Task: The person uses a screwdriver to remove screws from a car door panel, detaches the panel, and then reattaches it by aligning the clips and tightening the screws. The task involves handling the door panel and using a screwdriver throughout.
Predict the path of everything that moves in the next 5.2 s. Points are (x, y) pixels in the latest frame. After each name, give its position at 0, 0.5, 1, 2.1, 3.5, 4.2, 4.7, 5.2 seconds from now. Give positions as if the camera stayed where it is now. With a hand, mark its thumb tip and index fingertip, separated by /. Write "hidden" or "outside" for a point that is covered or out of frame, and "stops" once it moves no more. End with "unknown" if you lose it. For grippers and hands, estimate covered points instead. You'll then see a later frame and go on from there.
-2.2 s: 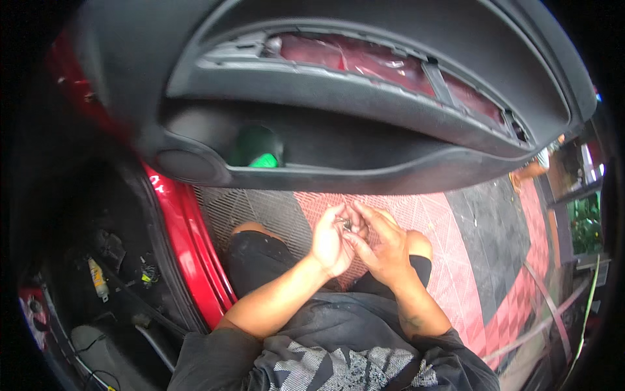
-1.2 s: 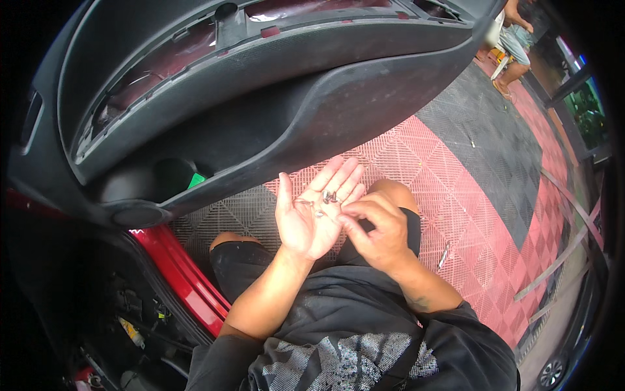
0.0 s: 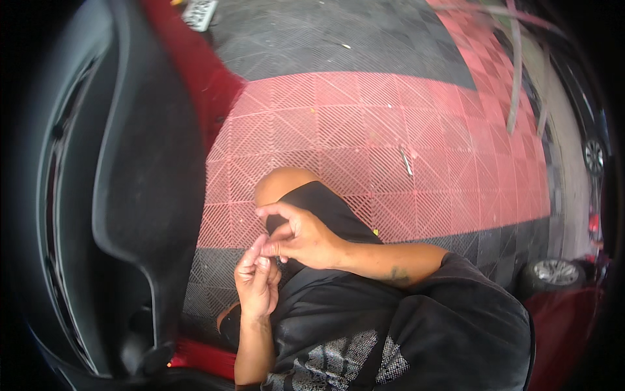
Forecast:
yellow and black screwdriver: hidden hidden outside outside (241, 383) (190, 287) (179, 291) (166, 274)
small silver screw: hidden hidden hidden hidden hidden (111, 280) (116, 275) (77, 257)
left hand: (263, 257)/(264, 238) (216, 198)/(229, 202) (255, 250)/(257, 249) (204, 337)/(206, 332) (211, 362)/(209, 357) (102, 288)/(108, 274) (105, 282)/(112, 265) (80, 271)/(79, 248)
right hand: (265, 248)/(259, 214) (396, 217)/(402, 215) (384, 174)/(387, 173) outside (246, 364)/(241, 356) (269, 271)/(240, 236) (260, 266)/(224, 259) (248, 277)/(210, 242)

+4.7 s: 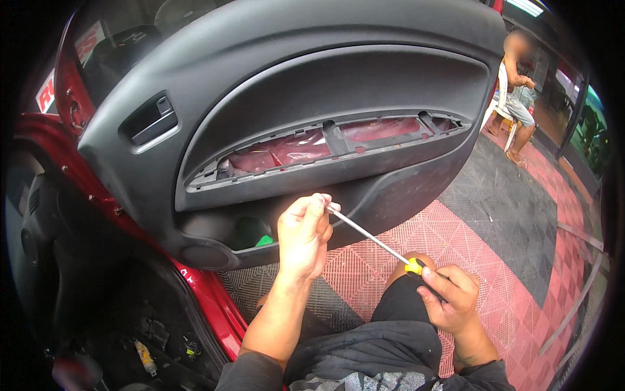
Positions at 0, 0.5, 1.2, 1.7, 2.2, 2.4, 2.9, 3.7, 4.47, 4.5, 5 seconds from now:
yellow and black screwdriver: (405, 261) (405, 248) (398, 220) (377, 186) (368, 170) (364, 172) (364, 168) (348, 168) (359, 168) (360, 165) (358, 171)
small silver screw: (325, 205) (333, 165) (336, 138) (324, 128) (320, 127) (310, 130) hidden hidden hidden hidden hidden
left hand: (312, 197)/(327, 197) (323, 171)/(340, 164) (356, 165)/(366, 157) (352, 156)/(374, 156) (351, 152)/(377, 157) (348, 150)/(369, 157) (351, 153)/(370, 153) (350, 149)/(372, 152) (361, 147)/(380, 149) (362, 147)/(381, 148) (365, 148)/(387, 150)
right hand: (423, 290)/(427, 270) (417, 290)/(422, 257) (417, 267)/(425, 232) (394, 233)/(397, 194) (385, 209)/(387, 174) (383, 232)/(377, 189) (392, 237)/(420, 199) (398, 249)/(411, 212) (404, 223)/(418, 190) (404, 220)/(418, 190) (425, 217)/(405, 179)

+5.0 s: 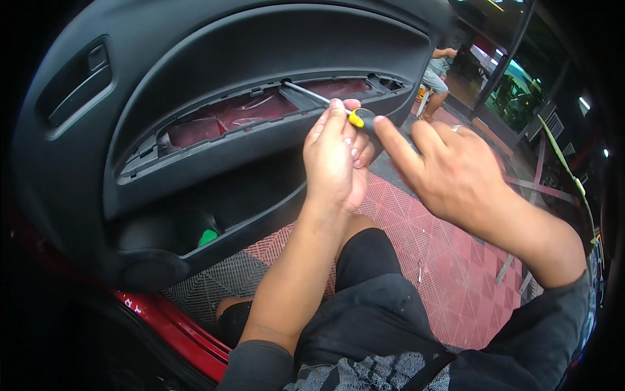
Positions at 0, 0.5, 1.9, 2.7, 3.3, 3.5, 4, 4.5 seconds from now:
yellow and black screwdriver: (354, 117) (350, 120) (453, 182) (402, 204) (453, 153) (413, 131) (396, 138) (499, 190)
handful of small screws: hidden hidden (316, 226) (300, 240) (307, 255) (292, 261) hidden hidden
left hand: (331, 104)/(356, 105) (326, 104)/(350, 106) (299, 201)/(314, 198) (295, 234)/(294, 225) (303, 243)/(307, 240) (285, 252)/(290, 247) (281, 263)/(280, 253) (295, 250)/(293, 241)
right hand: (408, 163)/(390, 126) (381, 143)/(376, 126) (445, 222)/(440, 197) (388, 204)/(381, 190) (439, 142)/(442, 121) (407, 123)/(420, 111) (394, 135)/(400, 124) (509, 196)/(496, 156)

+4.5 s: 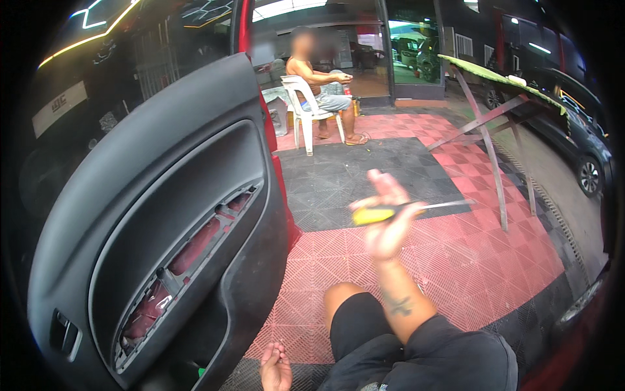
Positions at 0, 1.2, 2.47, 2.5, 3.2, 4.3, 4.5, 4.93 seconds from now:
yellow and black screwdriver: (410, 208) (446, 190) (343, 300) (345, 299) (306, 291) (439, 224) (462, 208) (437, 234)
handful of small screws: hidden hidden (268, 292) (270, 291) (294, 306) (296, 344) hidden hidden
small silver screw: hidden hidden (253, 284) (253, 286) (285, 300) hidden hidden hidden
left hand: (276, 352)/(271, 345) (259, 370)/(261, 361) (248, 284)/(254, 280) (249, 284)/(254, 280) (282, 297)/(288, 294) (286, 332)/(291, 331) (276, 345)/(278, 341) (256, 337)/(259, 334)
right hand: (425, 205)/(386, 175) (444, 176)/(441, 179) (347, 316)/(343, 300) (346, 315)/(344, 301) (303, 304)/(302, 293) (433, 212)/(430, 214) (455, 194)/(454, 195) (429, 234)/(425, 238)

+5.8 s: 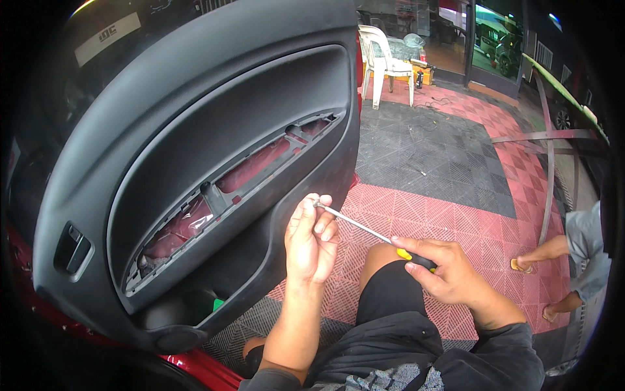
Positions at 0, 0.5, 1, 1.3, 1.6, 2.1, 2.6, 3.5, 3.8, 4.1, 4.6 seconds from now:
yellow and black screwdriver: (393, 244) (393, 210) (372, 202) (369, 188) (364, 169) (347, 156) (333, 150) (333, 146) (342, 151) stops
small silver screw: (315, 202) (314, 161) (298, 146) (300, 133) (306, 126) (300, 128) hidden hidden hidden hidden hidden
left hand: (303, 201)/(314, 196) (303, 166)/(319, 159) (301, 163)/(293, 149) (312, 163)/(309, 150) (330, 157)/(334, 147) (323, 150)/(329, 141) (312, 141)/(334, 135) (308, 131)/(326, 135) (315, 138)/(330, 139) stops
right hand: (413, 267)/(398, 238) (420, 239)/(413, 205) (397, 226)/(383, 198) (394, 212)/(382, 185) (391, 187)/(377, 164) (376, 169)/(365, 155) (355, 149)/(342, 148) (377, 183)/(386, 157) (373, 190)/(387, 162) (381, 161)/(383, 185) (380, 169)/(376, 180)

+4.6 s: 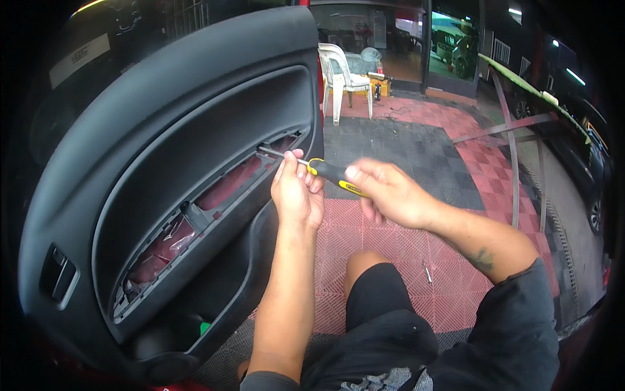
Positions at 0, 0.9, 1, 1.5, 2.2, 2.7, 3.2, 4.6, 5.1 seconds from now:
yellow and black screwdriver: (311, 165) (308, 158) (308, 156) (305, 156) (309, 155) (314, 157) (325, 150) (335, 291) (284, 362)
left hand: (286, 153)/(300, 153) (284, 150)/(299, 151) (285, 150)/(300, 151) (285, 145)/(299, 149) (287, 146)/(305, 147) (296, 150)/(311, 151) (308, 142)/(320, 143) (269, 328)/(259, 321) (228, 360)/(239, 359)
right hand: (349, 175)/(345, 186) (344, 184)/(349, 158) (354, 189)/(349, 156) (350, 184)/(361, 162) (340, 171)/(352, 156) (354, 178)/(340, 157) (355, 167)/(330, 142) (340, 304)/(339, 299) (304, 368)/(285, 365)

